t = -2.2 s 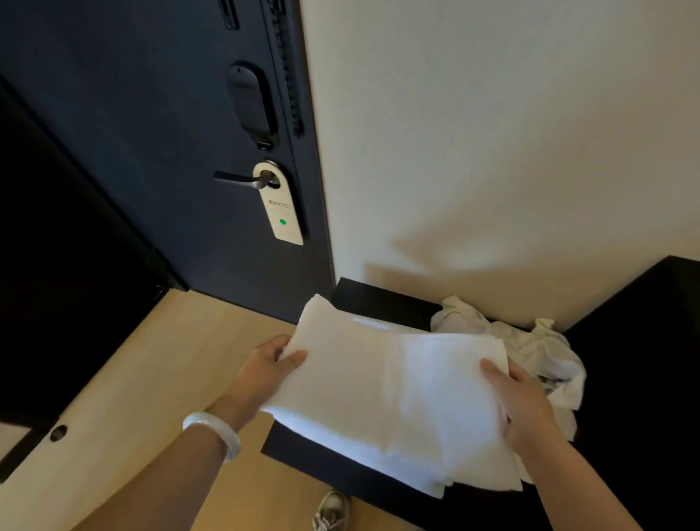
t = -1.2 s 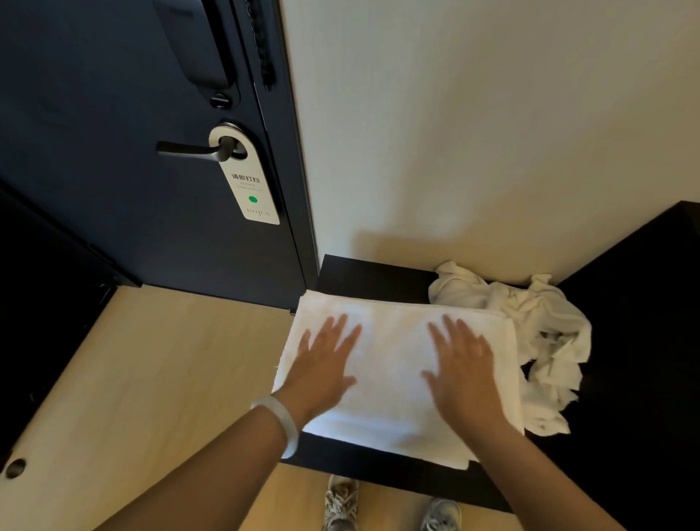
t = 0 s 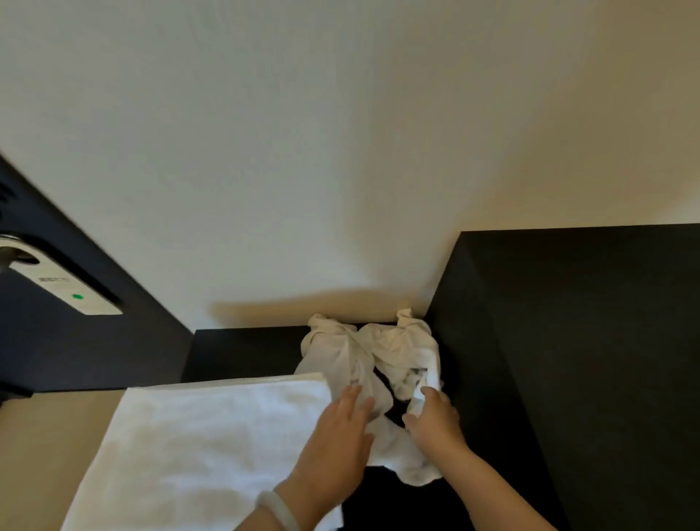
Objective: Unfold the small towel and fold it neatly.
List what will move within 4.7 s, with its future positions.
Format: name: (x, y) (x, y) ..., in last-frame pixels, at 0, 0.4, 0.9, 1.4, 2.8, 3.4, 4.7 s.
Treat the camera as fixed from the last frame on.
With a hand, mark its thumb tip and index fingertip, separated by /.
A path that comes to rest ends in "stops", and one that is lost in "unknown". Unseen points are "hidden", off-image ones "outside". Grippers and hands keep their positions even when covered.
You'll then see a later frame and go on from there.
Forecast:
small white towel: (402, 455) (402, 455) (374, 443) (377, 401) (665, 357) (672, 351) outside
frayed crumpled white towel: (405, 348) (405, 348) (405, 348) (399, 335) (649, 220) (654, 244) (654, 244)
crumpled white towel: (345, 359) (345, 359) (345, 353) (348, 333) (553, 229) (559, 235) (545, 260)
left hand: (372, 427)/(374, 389) (387, 392)/(360, 331) (364, 396)/(343, 338) (356, 362)/(360, 346) (605, 304)/(582, 237) (547, 267)/(541, 253) outside
right hand: (405, 411)/(423, 386) (389, 374)/(426, 345) (356, 427)/(384, 380) (378, 371)/(374, 356) (600, 281)/(606, 227) (686, 270)/(658, 248) outside

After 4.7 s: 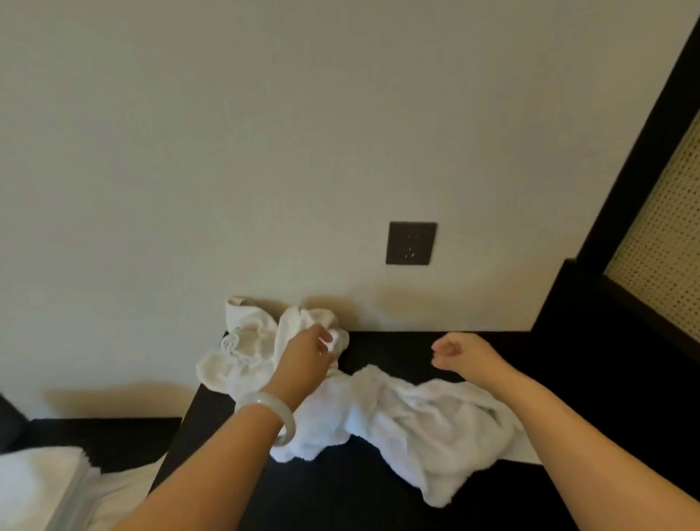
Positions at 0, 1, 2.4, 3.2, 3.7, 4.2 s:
small white towel: (410, 427) (418, 432) (434, 419) (427, 448) (443, 432) (438, 290)
left hand: (333, 350)/(329, 341) (347, 393)/(341, 385) (424, 379)/(443, 384) (414, 357)/(401, 333) (387, 346)/(392, 346) (316, 249)/(311, 253)
right hand: (433, 367)/(433, 355) (423, 409)/(423, 401) (439, 370)/(434, 381) (536, 458)/(531, 449) (553, 423)/(549, 420) (578, 287)/(577, 275)

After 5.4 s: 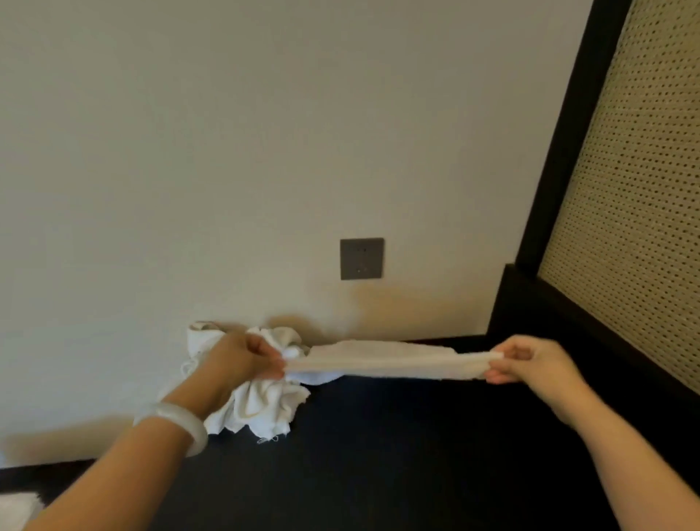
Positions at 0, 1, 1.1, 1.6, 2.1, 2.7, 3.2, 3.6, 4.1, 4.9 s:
small white towel: (388, 361) (388, 433) (389, 433) (389, 436) (392, 457) (399, 492) stops
left hand: (282, 375)/(275, 369) (366, 519)/(364, 503) (365, 513)/(363, 503) (353, 516)/(357, 501) (335, 498)/(332, 447) (355, 487)/(346, 456) (327, 432)/(314, 394) (339, 427)/(329, 393) (337, 428)/(327, 393) (363, 486)/(357, 445)
right hand: (494, 366)/(491, 360) (409, 518)/(407, 510) (409, 511)/(406, 510) (413, 512)/(413, 518) (407, 475)/(407, 433) (376, 445)/(381, 413) (419, 402)/(429, 374) (441, 395)/(456, 369) (433, 403)/(444, 375) (409, 469)/(412, 429)

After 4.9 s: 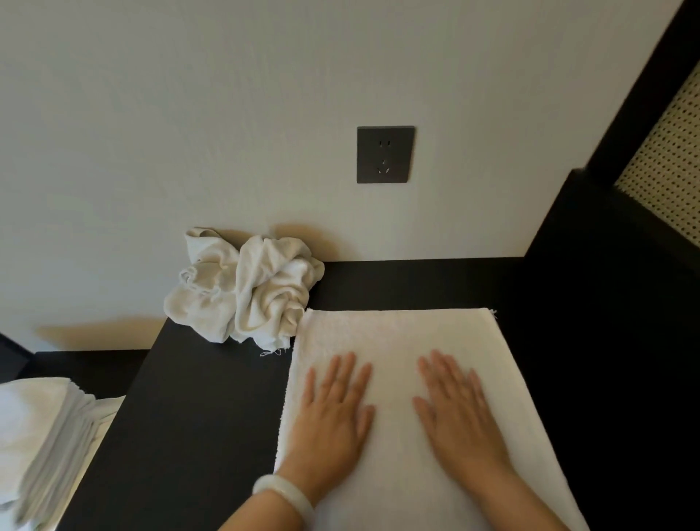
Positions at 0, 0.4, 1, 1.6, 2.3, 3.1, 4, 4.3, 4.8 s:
left hand: (370, 405)/(367, 365) (395, 450)/(390, 407) (390, 499)/(388, 437) (319, 528)/(336, 489) (303, 420)/(295, 395) (279, 354)/(274, 377) (366, 377)/(364, 347) (352, 385)/(336, 356) (328, 391)/(311, 349)
right hand: (421, 393)/(428, 353) (398, 440)/(406, 396) (393, 456)/(403, 404) outside/(496, 499) (490, 383)/(486, 392) (476, 348)/(470, 348) (369, 374)/(375, 335) (456, 372)/(478, 336) (455, 381)/(483, 346)

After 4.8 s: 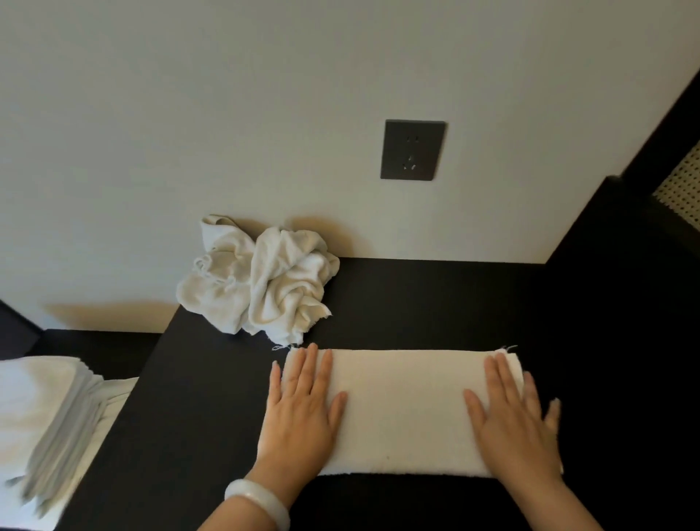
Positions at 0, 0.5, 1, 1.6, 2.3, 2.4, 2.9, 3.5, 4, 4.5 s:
small white towel: (405, 411) (405, 411) (393, 423) (384, 438) (384, 438) (384, 438) (384, 438) (384, 438) (384, 435) (325, 447)
left hand: (341, 390)/(324, 346) (267, 441)/(249, 439) (249, 480)/(245, 493) (323, 407)/(320, 362) (325, 403)/(315, 358) (325, 404)/(316, 358) (324, 409)/(318, 363) (346, 450)/(345, 398) (272, 424)/(239, 392) (204, 447)/(206, 432)
right hand: (471, 388)/(501, 354) (275, 408)/(259, 373) (263, 421)/(253, 378) (324, 415)/(325, 368) (355, 427)/(354, 374) (416, 404)/(425, 358) (378, 414)/(382, 365) (424, 427)/(431, 379) (487, 408)/(516, 389) (411, 385)/(416, 368)

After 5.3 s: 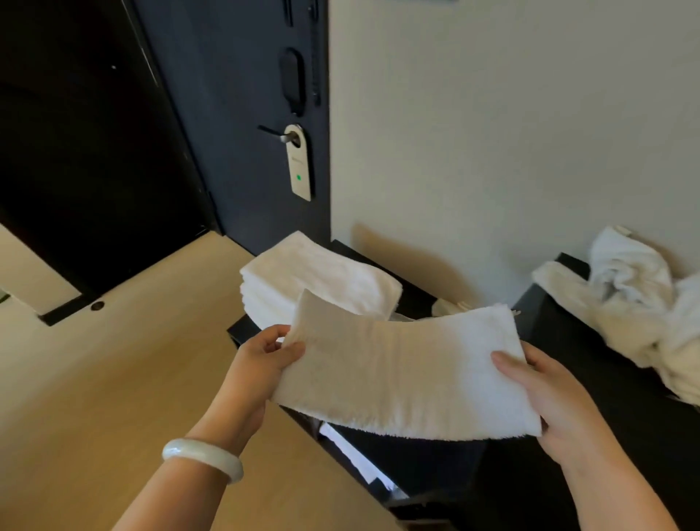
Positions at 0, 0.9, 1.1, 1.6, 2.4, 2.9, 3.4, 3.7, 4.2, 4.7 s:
small white towel: (399, 374) (317, 268) (319, 282) (319, 293) (332, 282) (332, 282) (332, 282) (332, 282) (332, 282) hidden
frayed crumpled white towel: (680, 339) (680, 339) (680, 339) (680, 339) (680, 339) (680, 339) (680, 339) outside outside outside
crumpled white towel: (618, 293) (618, 293) (618, 293) (618, 293) (618, 293) (618, 293) (618, 293) (607, 286) outside (656, 324)
left hand: (302, 342)/(308, 338) (272, 230)/(275, 229) (276, 243)/(278, 246) (266, 254)/(270, 253) (320, 271)/(330, 260) (553, 330)/(563, 313) (640, 322)/(630, 278) (656, 320)/(652, 296) outside outside
right hand: (493, 355)/(498, 340) (371, 280)/(373, 277) (372, 304)/(374, 307) (377, 316)/(387, 318) (419, 322)/(422, 315) (637, 341)/(641, 329) (676, 337)/outside (680, 336)/(676, 337) outside outside

